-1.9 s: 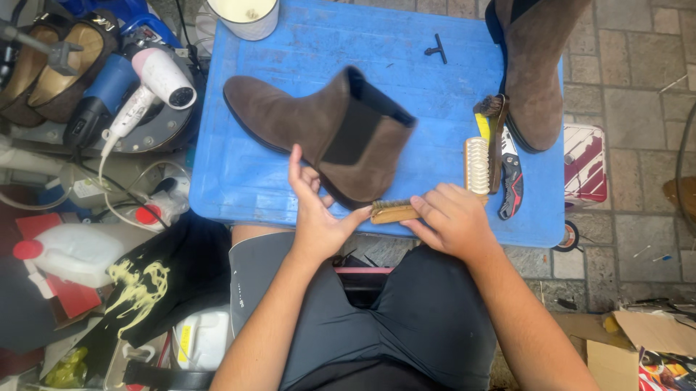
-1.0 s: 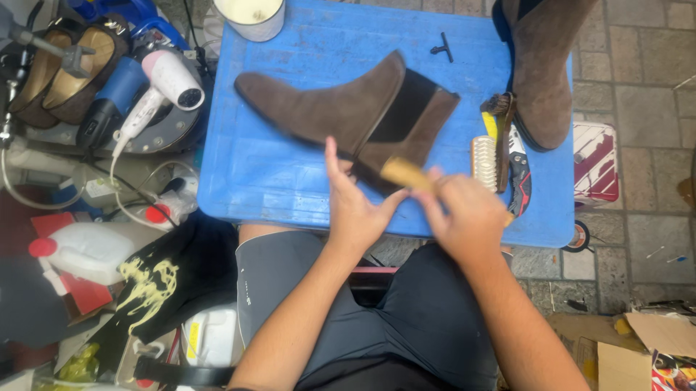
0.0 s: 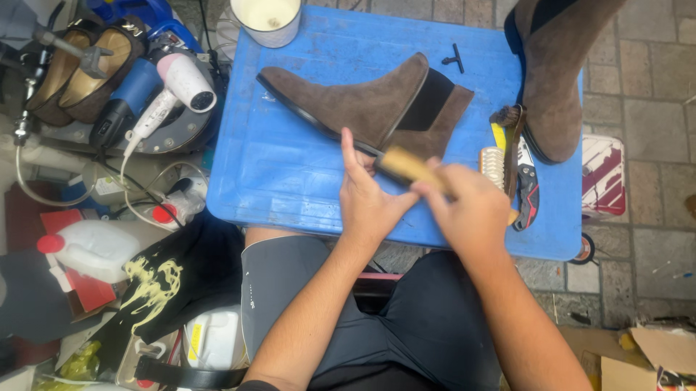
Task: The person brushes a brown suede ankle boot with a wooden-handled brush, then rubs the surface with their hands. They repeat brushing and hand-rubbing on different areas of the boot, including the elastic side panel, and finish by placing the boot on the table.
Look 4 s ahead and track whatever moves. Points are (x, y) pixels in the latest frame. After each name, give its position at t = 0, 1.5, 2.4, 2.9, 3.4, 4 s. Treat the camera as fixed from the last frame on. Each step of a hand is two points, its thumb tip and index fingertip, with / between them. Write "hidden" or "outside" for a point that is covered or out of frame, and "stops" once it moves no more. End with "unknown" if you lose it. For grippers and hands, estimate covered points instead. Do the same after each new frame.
brown suede ankle boot: (368, 111) (375, 169) (397, 139) (380, 161) (387, 127) (401, 157)
long wooden-handled brush: (430, 177) (468, 160) (455, 179) stops
left hand: (424, 190)/(338, 131) (382, 264)/(310, 191) (416, 137)/(360, 97) (347, 135)/(343, 87) (403, 196)/(362, 131) (319, 225)/(321, 147)
right hand: (422, 185)/(442, 172) (452, 168)/(485, 129) (400, 231)/(402, 183) (402, 230)/(403, 181) (411, 221)/(411, 146) (472, 221)/(457, 169)

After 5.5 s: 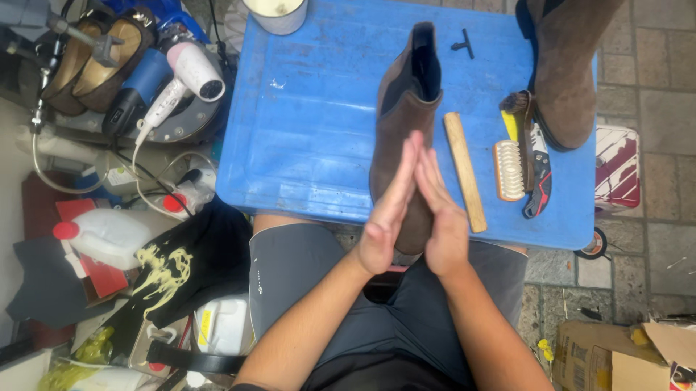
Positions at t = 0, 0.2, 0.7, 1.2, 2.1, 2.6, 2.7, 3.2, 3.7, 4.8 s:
brown suede ankle boot: (402, 130) (402, 130) (402, 130) (402, 130) (402, 130) (390, 142) (392, 143) (408, 134) (357, 162) (307, 175)
left hand: (366, 228)/(406, 148) (341, 142)/(348, 101) (347, 128)/(339, 75) (350, 49)/(367, 52) (322, 94)/(342, 79) (333, 70)/(350, 58) (339, 75)/(350, 61) (324, 70)/(340, 62) (297, 153)/(283, 126) (297, 184)/(252, 143)
right hand: (437, 201)/(419, 164) (464, 203)/(452, 154) (477, 153)/(454, 97) (467, 62)/(421, 59) (395, 183)/(438, 124) (393, 241)/(478, 199) (402, 242)/(490, 201) (443, 232)/(546, 194) (505, 205)/(500, 156) (414, 188)/(442, 131)

